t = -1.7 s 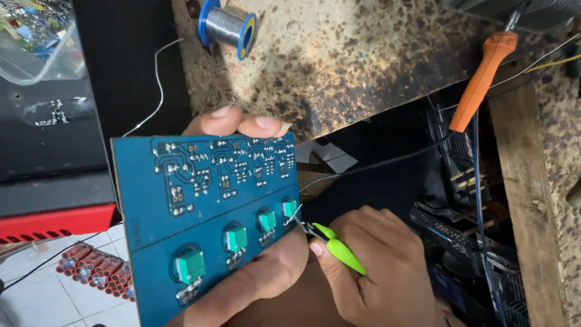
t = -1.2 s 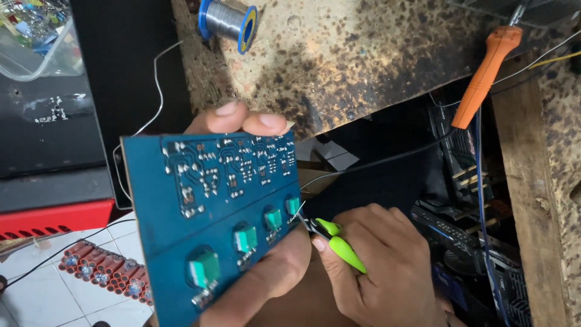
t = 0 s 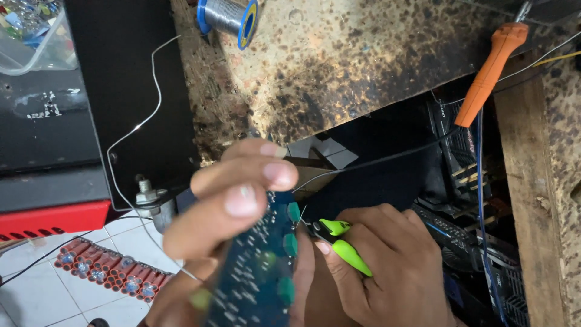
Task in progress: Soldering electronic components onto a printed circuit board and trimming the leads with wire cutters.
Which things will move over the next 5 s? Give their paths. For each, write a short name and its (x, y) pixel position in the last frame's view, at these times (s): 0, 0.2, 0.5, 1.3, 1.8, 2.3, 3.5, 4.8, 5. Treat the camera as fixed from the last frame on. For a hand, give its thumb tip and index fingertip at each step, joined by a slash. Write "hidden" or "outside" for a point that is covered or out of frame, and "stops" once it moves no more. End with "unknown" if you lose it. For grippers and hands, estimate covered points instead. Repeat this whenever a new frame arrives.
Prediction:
blue circuit board with four potentiometers: (256, 263) (226, 209) (237, 154) (270, 198) (297, 229) (330, 228) (273, 125) (374, 118) (359, 132)
green-handled wire cutters: (336, 240) (345, 240) (358, 248) (358, 251) (357, 249) (381, 268) (425, 161) (504, 234) (484, 246)
loose strand of solder wire: (136, 128) (121, 97) (126, 60) (154, 112) (157, 117) (165, 119) (135, 78) (233, 168) (233, 168)
left hand: (246, 261)/(252, 202) (316, 257)/(308, 255) (351, 249)/(364, 215) (247, 131)/(271, 144) (264, 187)/(332, 108) (306, 306)/(308, 183) (178, 175)/(308, 51) (350, 177)/(351, 190) (337, 180)/(345, 201)
right hand: (323, 243)/(335, 239) (332, 241)/(341, 242) (340, 243)/(352, 249) (339, 253)/(343, 244) (338, 249)/(340, 245) (345, 240)/(345, 255) (357, 187)/(355, 176) (426, 206)/(422, 227) (411, 217)/(414, 214)

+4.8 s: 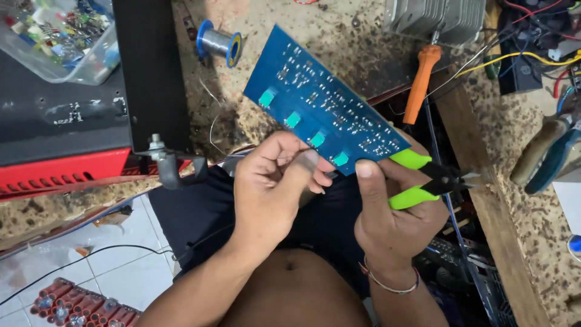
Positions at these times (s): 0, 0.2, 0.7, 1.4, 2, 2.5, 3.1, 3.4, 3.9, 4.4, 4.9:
blue circuit board with four potentiometers: (322, 104) (314, 118) (317, 119) (326, 130) (321, 147) (266, 242) (204, 266) (204, 264) (237, 254) (280, 245) (284, 240)
green-handled wire cutters: (425, 180) (415, 194) (408, 195) (416, 192) (408, 193) (314, 324) outside (330, 326) (362, 293) (351, 253) (356, 240)
left hand: (311, 153)/(313, 164) (304, 160)/(310, 175) (333, 182)/(306, 181) (315, 189)/(308, 168) (304, 203)/(296, 184) (208, 259)/(274, 169) (131, 254)/(254, 194) (128, 245)/(244, 191) (211, 227)/(217, 161) (253, 241)/(248, 229) (255, 236)/(252, 239)
right hand: (365, 164)/(371, 190) (358, 177)/(365, 181) (354, 177)/(354, 186) (363, 180)/(362, 187) (363, 189)/(359, 192) (291, 293)/(305, 295) outside (305, 318)/(322, 326) (324, 285)/(318, 283) (305, 265)/(337, 276) (316, 250)/(343, 259)

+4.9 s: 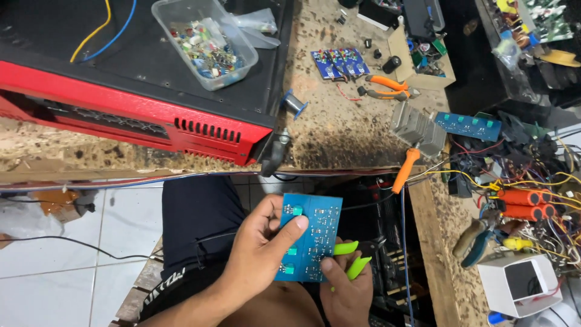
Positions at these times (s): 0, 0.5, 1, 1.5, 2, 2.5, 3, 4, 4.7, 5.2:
blue circuit board with four potentiometers: (309, 238) (286, 254) (270, 252) (277, 260) (281, 256) (282, 295) (284, 273) (284, 237) stops
green-handled wire cutters: (356, 256) (343, 271) (355, 266) (351, 245) (360, 246) (354, 262) (354, 256) (343, 246) stops
left hand: (303, 220)/(296, 223) (286, 212)/(314, 218) (291, 225)/(313, 251) (295, 234)/(321, 264) (301, 227)/(320, 257) (298, 252)/(312, 242) (285, 220)/(306, 245) (271, 218)/(291, 227) (282, 217)/(301, 227) (283, 216)/(305, 225)
right hand: (323, 258)/(341, 272) (314, 284)/(306, 260) (329, 269)/(322, 268) (318, 249)/(326, 240) (323, 246)/(334, 239) (318, 261)/(328, 251) (320, 255)/(328, 246) (314, 246)/(321, 242) (318, 242)/(323, 237) (319, 241)/(324, 235)

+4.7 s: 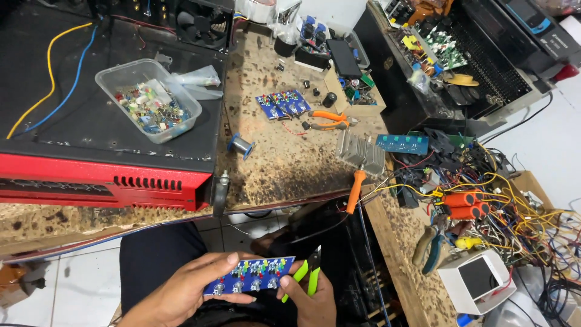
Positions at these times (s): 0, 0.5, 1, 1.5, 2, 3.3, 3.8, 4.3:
blue circuit board with four potentiometers: (250, 275) (250, 274) (255, 268) (258, 276) outside outside outside (263, 299)
green-handled wire cutters: (310, 272) (309, 270) (316, 269) (323, 273) (340, 308) (333, 309) (332, 309) (329, 286)
left hand: (237, 256)/(260, 263) (238, 255)/(263, 261) (226, 237)/(260, 256) (216, 236)/(266, 253) outside/(269, 285) outside/(266, 299) outside/(263, 305) (208, 317)/(267, 273)
right hand: (283, 275)/(289, 270) (284, 274)/(289, 267) (290, 277)/(297, 270) (299, 280)/(301, 274) (310, 310)/(312, 298) (302, 311)/(307, 303) (297, 312)/(306, 302) (295, 287)/(301, 282)

